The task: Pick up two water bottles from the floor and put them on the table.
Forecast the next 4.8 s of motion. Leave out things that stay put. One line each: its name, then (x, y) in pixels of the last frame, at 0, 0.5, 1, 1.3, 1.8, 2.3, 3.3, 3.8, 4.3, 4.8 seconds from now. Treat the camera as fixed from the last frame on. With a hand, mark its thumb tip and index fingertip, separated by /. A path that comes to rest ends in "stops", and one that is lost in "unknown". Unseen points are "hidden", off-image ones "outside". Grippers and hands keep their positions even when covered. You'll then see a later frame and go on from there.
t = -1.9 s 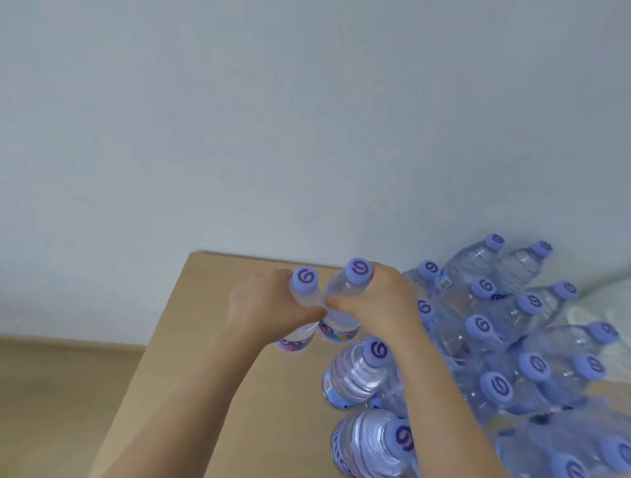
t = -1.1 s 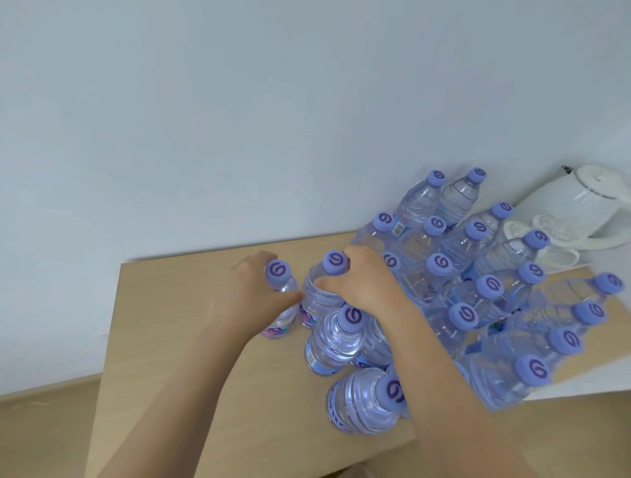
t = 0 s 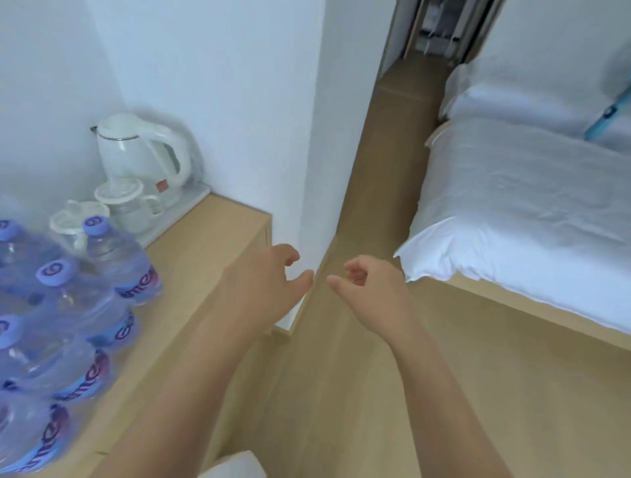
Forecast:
left hand: (311, 260)/(300, 244) (393, 180)/(383, 179) (406, 146)/(398, 147) (427, 121)/(420, 122) (426, 95)/(418, 97) (419, 77)/(413, 79) (425, 54)/(421, 57) (424, 44)/(420, 46) (431, 36)/(427, 38) (424, 31)/(421, 33)
right hand: (327, 272)/(339, 262) (400, 193)/(408, 193) (418, 155)/(423, 161) (437, 129)/(441, 133) (434, 104)/(436, 109) (426, 83)/(428, 87) (431, 58)/(432, 61) (431, 47)/(432, 50) (437, 39)/(437, 42) (430, 33)/(430, 36)

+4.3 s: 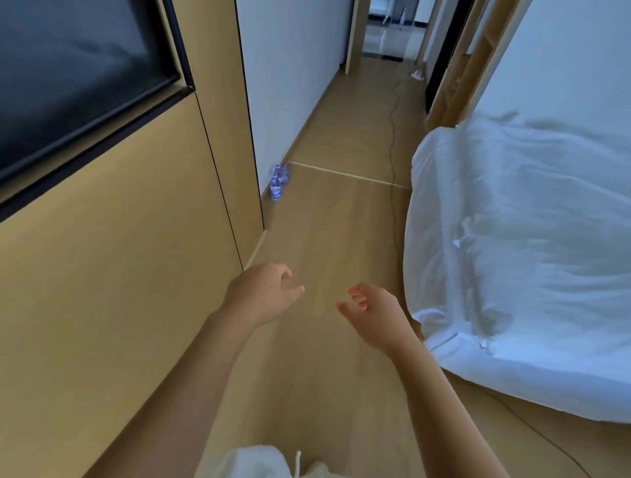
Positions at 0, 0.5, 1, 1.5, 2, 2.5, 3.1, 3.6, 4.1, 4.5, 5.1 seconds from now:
clear water bottle with purple cap: (275, 188) (275, 188) (275, 188) (275, 188) (275, 188) (275, 188) (275, 188) (287, 181) (303, 141) (309, 108) (337, 139)
clear water bottle with purple cap: (277, 175) (277, 175) (277, 175) (277, 175) (277, 175) (277, 175) (279, 176) (289, 168) (305, 124) (300, 93) (315, 121)
left hand: (302, 283)/(290, 276) (309, 162)/(300, 164) (316, 121)/(310, 120) (321, 103)/(314, 106) (301, 123)/(290, 127) (291, 163)/(278, 169) (283, 181)/(271, 184) (292, 173)/(282, 176) (309, 129)/(296, 134) (311, 92)/(304, 95) (332, 117)/(335, 118)
right hand: (337, 299)/(346, 288) (330, 171)/(335, 171) (336, 126)/(339, 129) (340, 98)/(341, 102) (312, 103)/(312, 105) (294, 152)/(294, 155) (279, 177)/(277, 174) (289, 169)/(288, 166) (307, 127)/(302, 122) (306, 93)/(293, 91) (323, 120)/(313, 119)

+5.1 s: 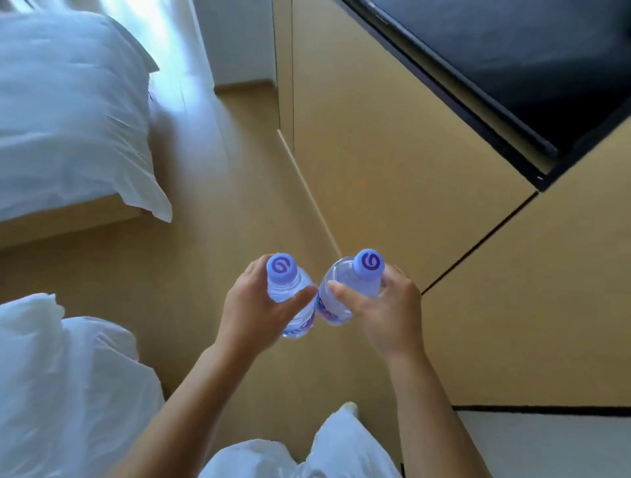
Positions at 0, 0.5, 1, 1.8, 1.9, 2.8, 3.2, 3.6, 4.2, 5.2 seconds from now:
clear water bottle with purple cap: (290, 296) (262, 133) (208, 60) outside outside outside outside outside outside outside
clear water bottle with purple cap: (348, 288) (297, 119) (239, 56) outside outside outside outside outside outside outside
left hand: (314, 291)/(297, 271) (277, 117)/(261, 111) (221, 42)/(205, 40) outside outside outside outside outside outside outside
right hand: (331, 285)/(350, 278) (284, 119)/(294, 112) (227, 55)/(235, 50) outside outside outside outside outside outside outside

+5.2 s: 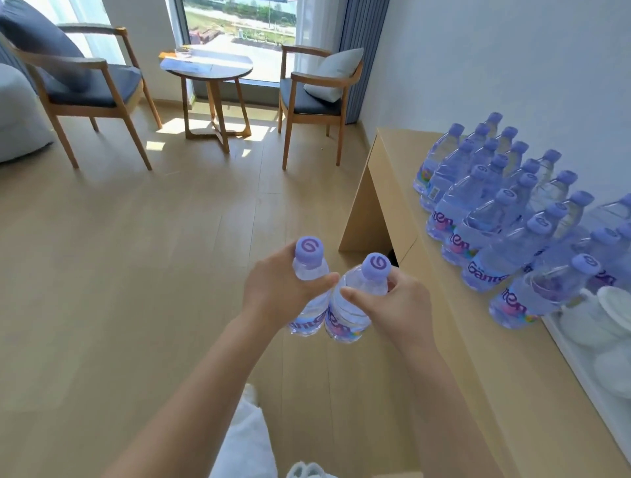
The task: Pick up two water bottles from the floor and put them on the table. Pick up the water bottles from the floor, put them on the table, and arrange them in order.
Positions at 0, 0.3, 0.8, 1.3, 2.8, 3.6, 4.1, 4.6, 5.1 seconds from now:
clear water bottle with purple cap: (310, 288) (323, 178) (375, 107) (423, 90) (421, 92) hidden hidden hidden hidden
clear water bottle with purple cap: (357, 299) (354, 196) (398, 118) (445, 94) (444, 85) hidden hidden hidden hidden
left hand: (338, 273)/(317, 265) (345, 174)/(337, 162) (393, 108)/(386, 104) (437, 102)/(432, 98) (431, 135)/(456, 142) (358, 404)/(383, 438) outside unknown
right hand: (344, 288)/(358, 283) (347, 193)/(358, 192) (395, 120)/(405, 124) (440, 105)/(450, 107) (426, 154)/(438, 167) (303, 436)/(292, 469) outside unknown

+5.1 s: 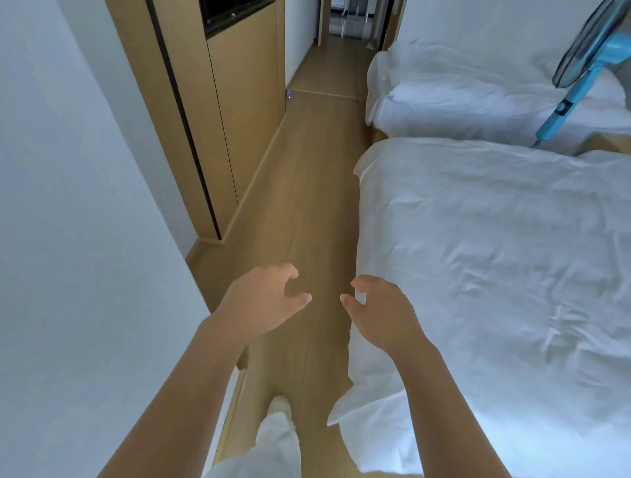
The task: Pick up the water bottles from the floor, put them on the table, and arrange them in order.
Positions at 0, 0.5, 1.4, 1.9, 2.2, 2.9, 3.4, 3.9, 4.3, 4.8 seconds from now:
left hand: (310, 289)/(297, 267) (312, 168)/(305, 162) (330, 92)/(323, 92) (318, 64)/(314, 65) (321, 55)/(318, 56) (320, 30)/(317, 31) (320, 23)/(317, 25) (323, 18)/(321, 20) (316, 19)/(313, 21) (305, 21)/(303, 23)
right hand: (344, 286)/(350, 275) (333, 173)/(339, 176) (348, 93)/(350, 96) (335, 66)/(337, 69) (336, 57)/(338, 60) (332, 34)/(333, 36) (334, 30)/(335, 32) (335, 21)/(335, 25) (326, 20)/(326, 24) (313, 24)/(313, 28)

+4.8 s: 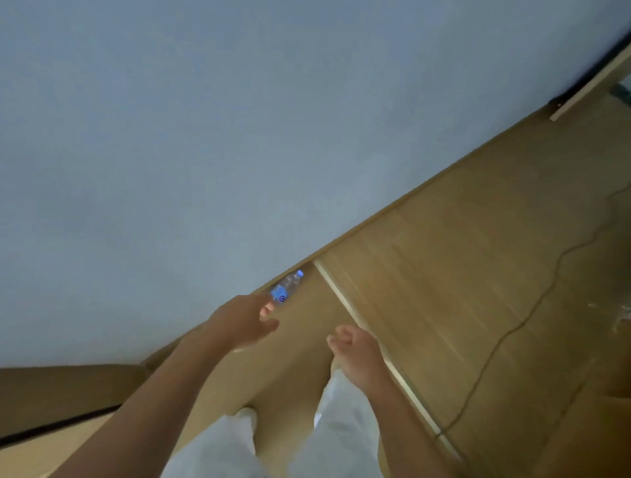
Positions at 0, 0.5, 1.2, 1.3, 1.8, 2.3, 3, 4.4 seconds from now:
clear water bottle with blue label: (285, 288) (285, 288) (285, 288) (282, 291) (285, 296) (268, 334) outside hidden
left hand: (276, 317)/(276, 305) (278, 300)/(272, 301) (283, 320)/(281, 323) (281, 323)/(280, 326) (277, 329)/(276, 332) (257, 356)/(254, 359) outside unknown
right hand: (330, 337)/(334, 334) (305, 277)/(306, 280) (281, 286)/(293, 289) (278, 285)/(284, 288) (276, 303)/(280, 301) (260, 346)/(265, 328) outside unknown

